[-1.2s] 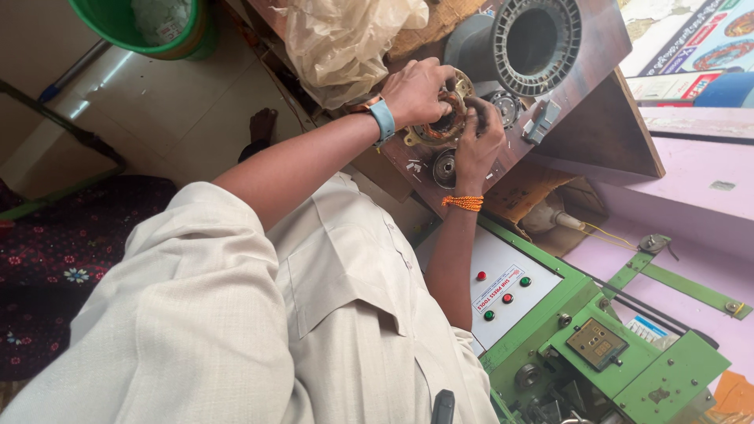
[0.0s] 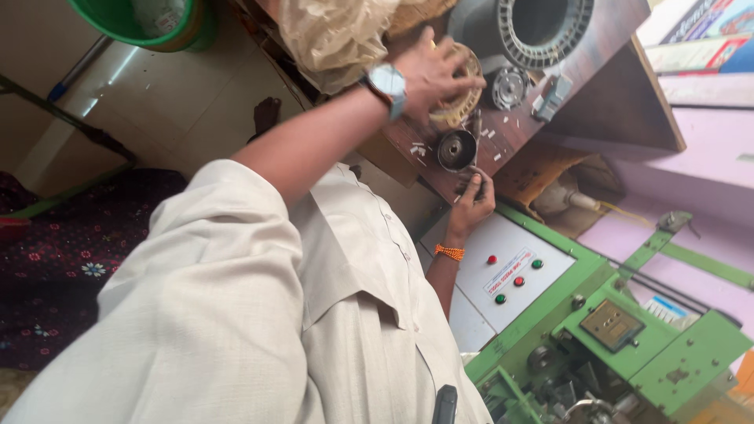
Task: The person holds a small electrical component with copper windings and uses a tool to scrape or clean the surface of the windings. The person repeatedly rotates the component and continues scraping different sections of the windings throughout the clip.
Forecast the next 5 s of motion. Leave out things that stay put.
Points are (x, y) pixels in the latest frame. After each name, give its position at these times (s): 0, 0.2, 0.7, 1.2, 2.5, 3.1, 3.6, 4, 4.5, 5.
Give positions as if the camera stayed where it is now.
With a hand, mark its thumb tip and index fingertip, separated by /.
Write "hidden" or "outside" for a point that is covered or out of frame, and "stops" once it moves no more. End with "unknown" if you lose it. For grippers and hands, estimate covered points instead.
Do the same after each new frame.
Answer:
motor stator with copper windings and lead wires: (448, 73) (457, 60) (438, 88) (439, 107) (450, 67) (440, 69) (442, 70) (436, 78) stops
left hand: (425, 136)/(483, 81) (455, 89)/(479, 34) (424, 38)/(454, 61) (435, 44)/(471, 84) (446, 85)/(435, 39) (431, 26)/(422, 26) (436, 86)/(426, 81) (428, 48)/(438, 37) (435, 50)/(440, 49) (431, 50)/(432, 34)
right hand: (478, 174)/(471, 167) (481, 181)/(472, 174) (460, 106)/(467, 91) (494, 119)/(494, 90) (461, 68)/(497, 64) (481, 86)/(476, 81) (471, 70)/(478, 58) (469, 83)/(477, 70) (440, 59)/(446, 60) (439, 69)/(460, 60)

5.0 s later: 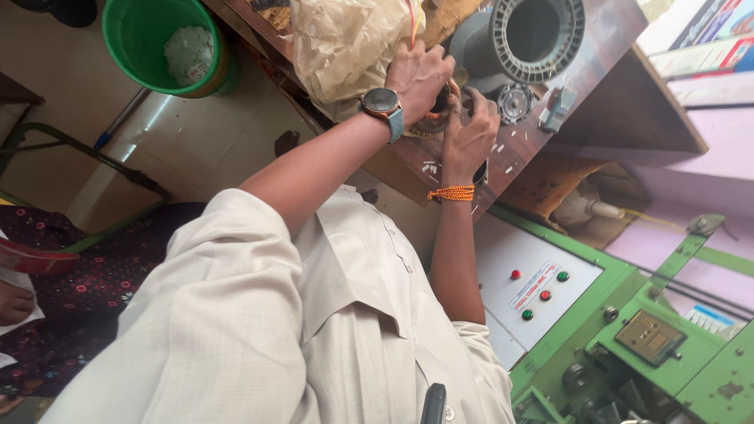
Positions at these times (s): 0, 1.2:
black smartphone: (435, 405) (462, 106)
left hand: (440, 80)/(440, 67) (396, 64)/(496, 58)
right hand: (449, 96)/(467, 87) (487, 172)/(468, 156)

